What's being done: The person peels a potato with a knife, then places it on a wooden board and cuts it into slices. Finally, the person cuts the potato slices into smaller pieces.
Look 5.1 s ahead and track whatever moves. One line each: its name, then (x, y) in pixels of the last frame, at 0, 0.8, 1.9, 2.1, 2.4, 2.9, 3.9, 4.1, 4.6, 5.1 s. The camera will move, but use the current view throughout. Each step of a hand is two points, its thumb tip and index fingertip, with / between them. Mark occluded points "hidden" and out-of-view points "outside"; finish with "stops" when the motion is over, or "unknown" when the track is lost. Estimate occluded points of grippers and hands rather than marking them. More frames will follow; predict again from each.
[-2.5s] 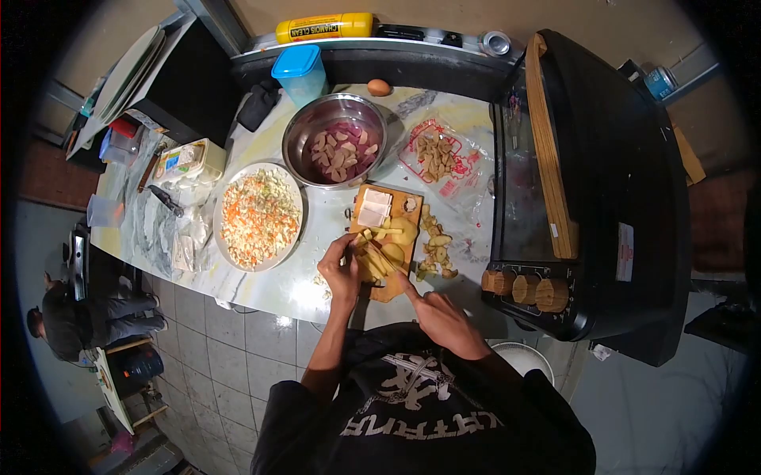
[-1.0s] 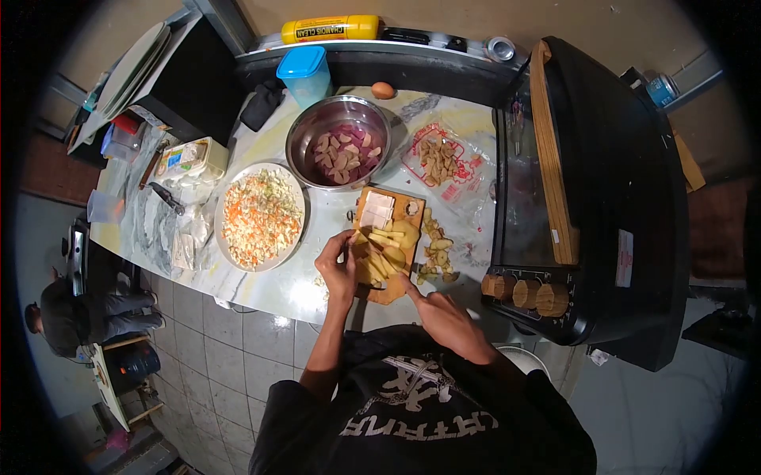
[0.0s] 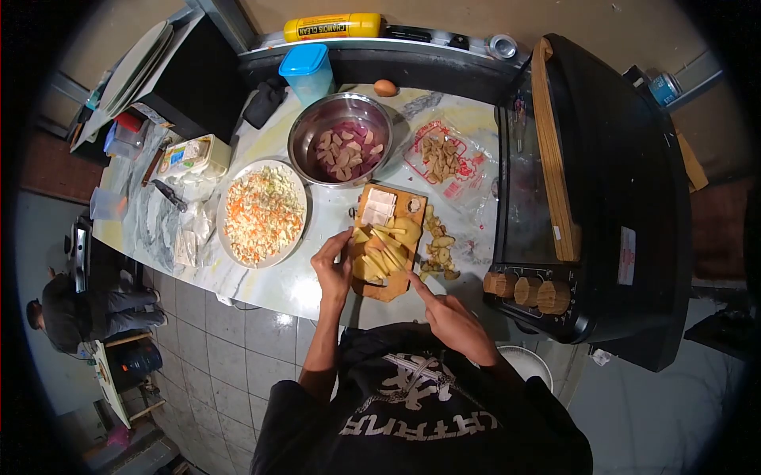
left hand: (347, 243)/(350, 230) (355, 255)/(362, 234) (354, 259)/(356, 237) (355, 259)/(358, 237) (355, 259)/(357, 237) (355, 256)/(358, 237) (351, 250)/(354, 235) (349, 249)/(352, 235) (345, 250)/(348, 236) (355, 248)/(358, 237)

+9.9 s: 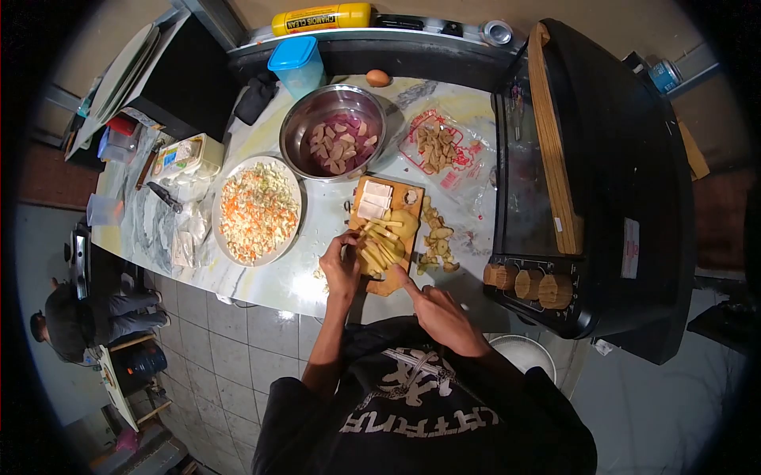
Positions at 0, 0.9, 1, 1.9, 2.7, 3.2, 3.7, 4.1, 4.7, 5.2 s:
kitchen knife: (385, 254) (382, 255) (383, 255) (380, 252) (388, 253) (396, 239) (404, 232) (419, 235) (430, 235) (430, 233)
left hand: (352, 247)/(352, 241) (349, 248)/(346, 243) (349, 248)/(346, 245) (349, 248)/(345, 248) (344, 238)/(338, 231) (357, 248)/(356, 239) (365, 243)/(362, 231) (372, 242)/(370, 228) (396, 249)/(388, 233) (395, 233)/(387, 215)
right hand: (428, 307)/(404, 267) (426, 310)/(402, 269) (425, 309)/(402, 268) (422, 303)/(400, 264) (429, 308)/(406, 266) (435, 299)/(417, 255) (439, 293)/(426, 251) (442, 289)/(436, 247) (448, 290)/(449, 249) (449, 291)/(448, 250)

